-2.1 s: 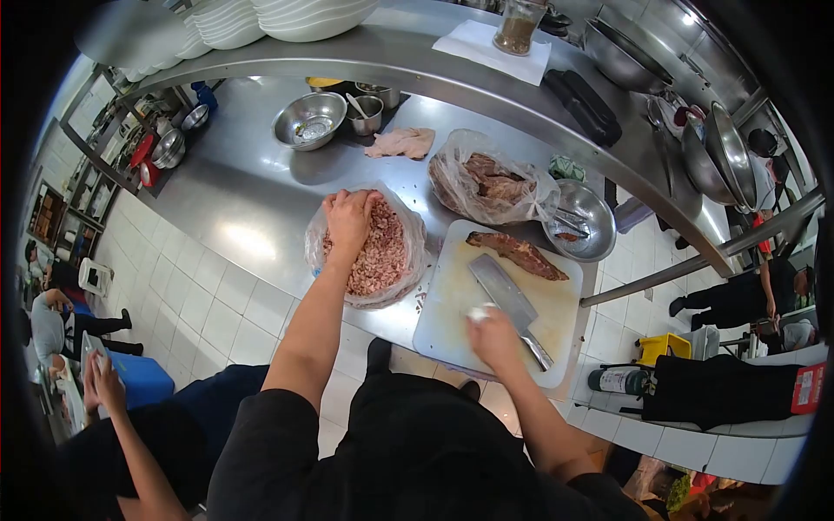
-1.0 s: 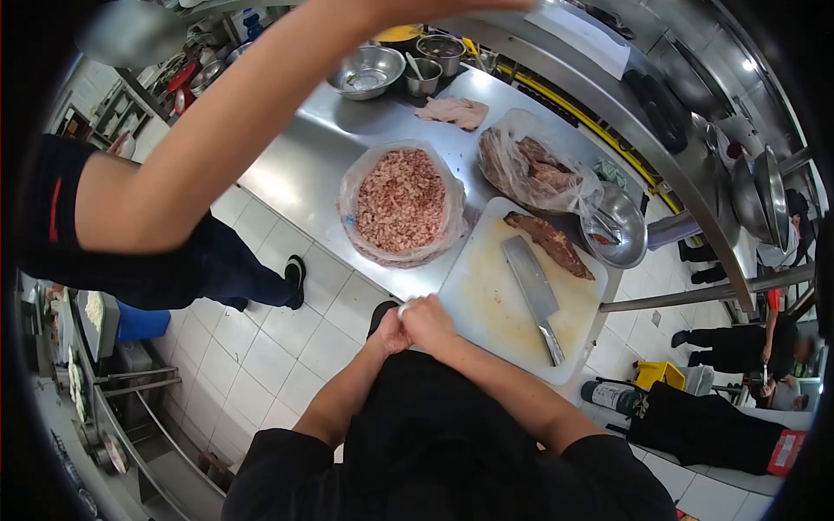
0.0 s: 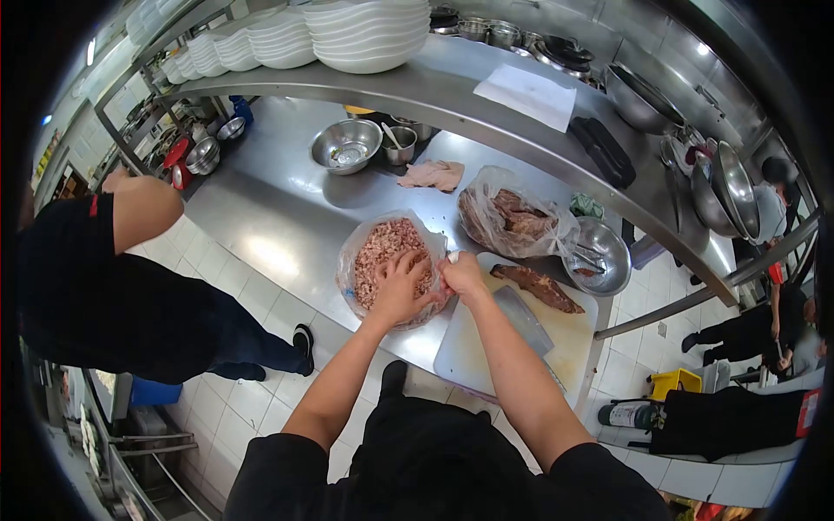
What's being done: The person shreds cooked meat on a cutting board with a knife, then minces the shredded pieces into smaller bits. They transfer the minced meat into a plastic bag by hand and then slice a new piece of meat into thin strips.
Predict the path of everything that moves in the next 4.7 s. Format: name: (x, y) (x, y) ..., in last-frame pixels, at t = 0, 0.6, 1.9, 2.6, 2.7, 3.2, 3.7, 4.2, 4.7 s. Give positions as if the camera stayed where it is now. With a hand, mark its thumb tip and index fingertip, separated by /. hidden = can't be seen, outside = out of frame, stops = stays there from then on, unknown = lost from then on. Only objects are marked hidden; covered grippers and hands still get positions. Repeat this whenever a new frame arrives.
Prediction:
steel cleaver: (525, 327) (525, 327) (525, 327) (525, 327) (525, 327) (525, 327) (528, 328) (536, 350) (552, 346)
long piece of cooked meat: (538, 287) (538, 287) (538, 287) (538, 287) (538, 287) (538, 287) (538, 287) (551, 294) (526, 324)
left hand: (433, 291)/(427, 264) (352, 244)/(341, 243) (363, 288)/(360, 288) (385, 269)/(384, 271) (385, 269)/(383, 269) (398, 261)/(392, 264) (406, 251)/(395, 256) (540, 290)/(553, 276) (518, 333)/(526, 310)
right hand: (437, 259)/(440, 267) (433, 260)/(441, 259) (465, 265)/(467, 270) (404, 329)/(402, 324) (402, 332)/(404, 330) (403, 339)/(406, 332) (508, 359)/(517, 355) (556, 394)/(559, 391) (565, 416)/(562, 422)

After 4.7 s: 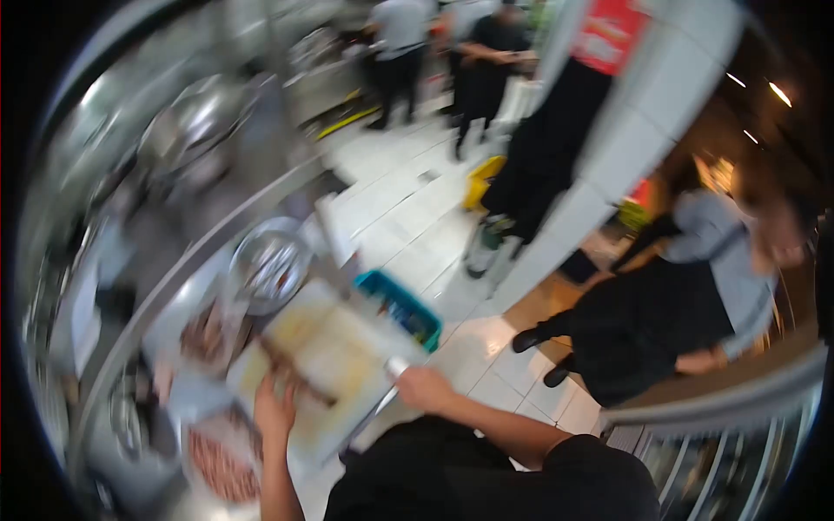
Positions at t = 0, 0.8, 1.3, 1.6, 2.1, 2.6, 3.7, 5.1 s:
steel cleaver: (324, 358) (321, 334) (348, 358) (332, 344) (372, 309) (329, 384) (354, 356) (320, 372)
long piece of cooked meat: (294, 373) (290, 392) (290, 393) (290, 394) (295, 391) (294, 395) (292, 391) (300, 380)
left hand: (293, 391)/(276, 373) (319, 378)/(311, 368) (319, 378)/(311, 368) (321, 384)/(316, 371) (318, 404)/(311, 384) (275, 403)/(273, 388) (305, 390)/(283, 389) (299, 415)/(286, 407)
right hand: (391, 381)/(401, 381) (340, 378)/(346, 375) (362, 378)/(374, 381) (348, 367)/(361, 367) (391, 346)/(392, 344) (369, 389)/(372, 388) (389, 386)/(388, 381) (347, 389)/(355, 387)

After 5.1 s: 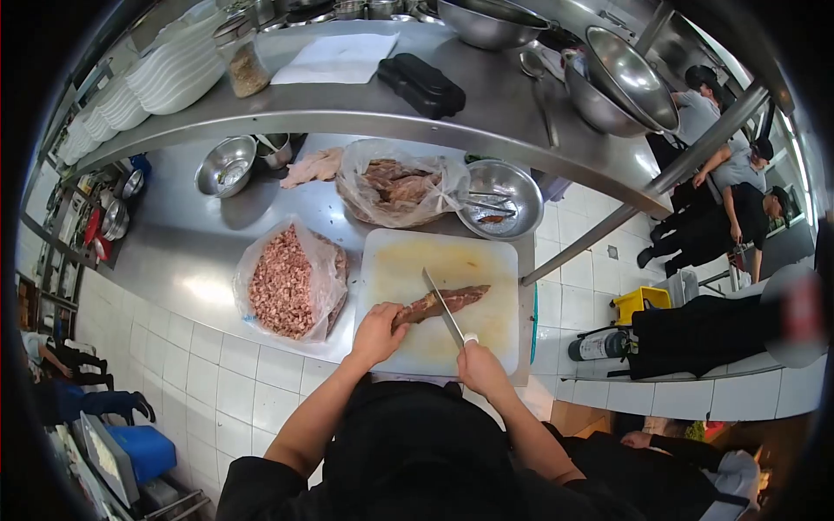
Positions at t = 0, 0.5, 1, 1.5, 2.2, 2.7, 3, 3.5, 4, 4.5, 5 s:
steel cleaver: (446, 310) (477, 317) (509, 324) (468, 320) (451, 314) (449, 307) (467, 337) (456, 312) (449, 308) (453, 307) (456, 330)
long piece of cooked meat: (437, 303) (452, 306) (429, 309) (433, 308) (424, 303) (422, 302) (425, 304) (420, 300) stops
left hand: (407, 326)/(404, 309) (422, 322)/(419, 302) (408, 298)/(424, 289) (448, 342)/(452, 326) (439, 330)/(447, 321) (438, 332)/(445, 324) (437, 330)/(444, 321) (432, 324)/(439, 311) stops
right hand: (465, 349)/(469, 353) (465, 359)/(465, 356) (512, 358)/(512, 360) (485, 367)/(486, 369) (472, 359)/(476, 365) (467, 346)/(472, 355) (490, 379)/(492, 382) (478, 355)/(480, 359) (472, 350)/(473, 352) (472, 349)/(476, 355) (477, 373)/(477, 373)

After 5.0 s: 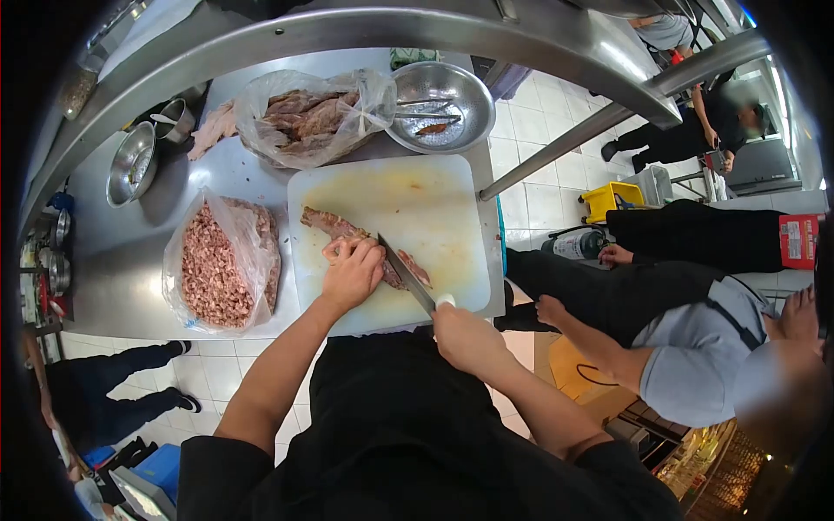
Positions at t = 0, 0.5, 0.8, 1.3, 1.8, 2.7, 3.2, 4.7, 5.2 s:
steel cleaver: (408, 276) (392, 250) (395, 252) (406, 275) (403, 272) (393, 261) (390, 248) (401, 271) (393, 265)
long piece of cooked meat: (357, 244) (352, 244) (361, 258) (363, 261) (370, 260) (369, 260) (367, 261) stops
left hand: (378, 265)/(381, 252) (360, 244)/(350, 213) (370, 269)/(369, 246) (368, 273)/(378, 261) (369, 272)/(378, 262) (370, 270)/(377, 264) (368, 269)/(375, 264) (373, 273)/(378, 265) (370, 266)/(371, 255)
right hand: (443, 323)/(442, 322) (415, 288)/(424, 293) (425, 293)/(433, 295) (458, 326)/(458, 324) (451, 320)/(452, 318) (434, 309)/(437, 306) (426, 287)/(426, 286) (436, 309)/(443, 311) (431, 304)/(442, 305)

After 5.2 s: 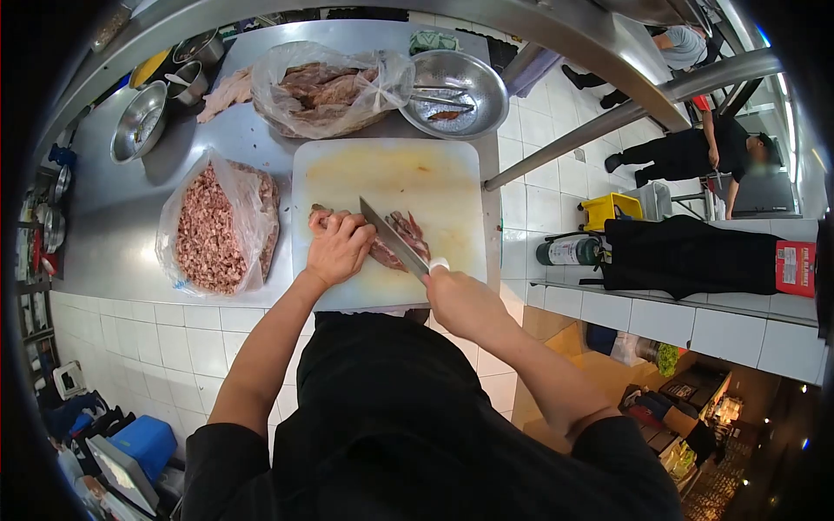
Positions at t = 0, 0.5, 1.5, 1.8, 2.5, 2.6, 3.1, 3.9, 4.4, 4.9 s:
steel cleaver: (395, 240) (390, 239) (387, 240) (372, 223) (369, 220) (373, 218) (372, 226) (396, 258) (392, 251) (394, 257)
left hand: (369, 242)/(372, 231) (369, 245)/(372, 233) (359, 232)/(360, 224) (359, 233)/(361, 226) (359, 230)/(360, 221) (359, 230)/(360, 219) (362, 242)/(364, 231) (368, 244)/(373, 233) stops
right hand: (430, 283)/(441, 285) (421, 284)/(425, 284) (422, 284)/(434, 287) (406, 266)/(411, 267) (394, 258)/(407, 265) (400, 251)/(413, 260) (412, 273)/(413, 270) (424, 301)/(426, 300) (435, 297)/(437, 294) (429, 307)/(432, 305)

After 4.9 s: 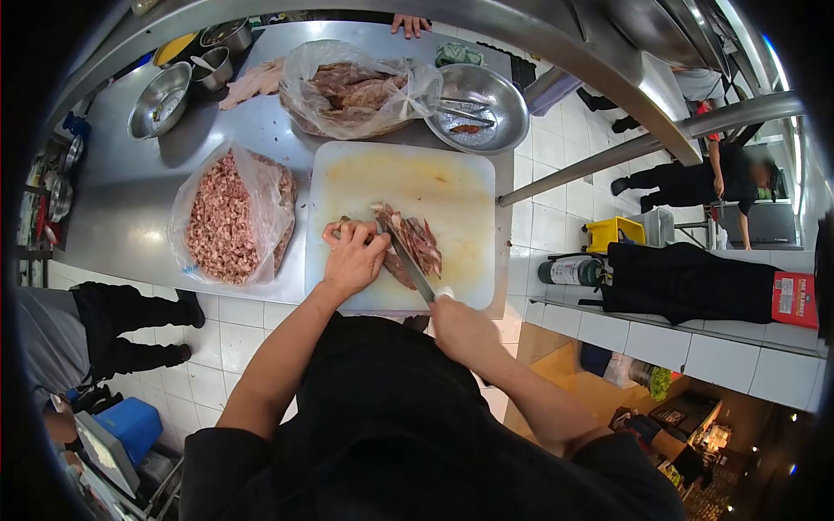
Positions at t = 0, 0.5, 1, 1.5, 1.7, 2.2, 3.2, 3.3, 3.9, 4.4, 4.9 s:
steel cleaver: (409, 263) (391, 234) (407, 260) (396, 250) (402, 257) (399, 245) (385, 232) (391, 232) (387, 239) (385, 227) (394, 251)
right hand: (440, 314)/(442, 312) (413, 283)/(419, 283) (433, 303)/(441, 304) (426, 299)/(426, 299) (427, 302)/(432, 303) (427, 286)/(438, 290) (406, 269)/(421, 278) (416, 274)/(430, 281) (417, 283)/(427, 288) (409, 267)/(423, 273) (430, 291)/(441, 294)

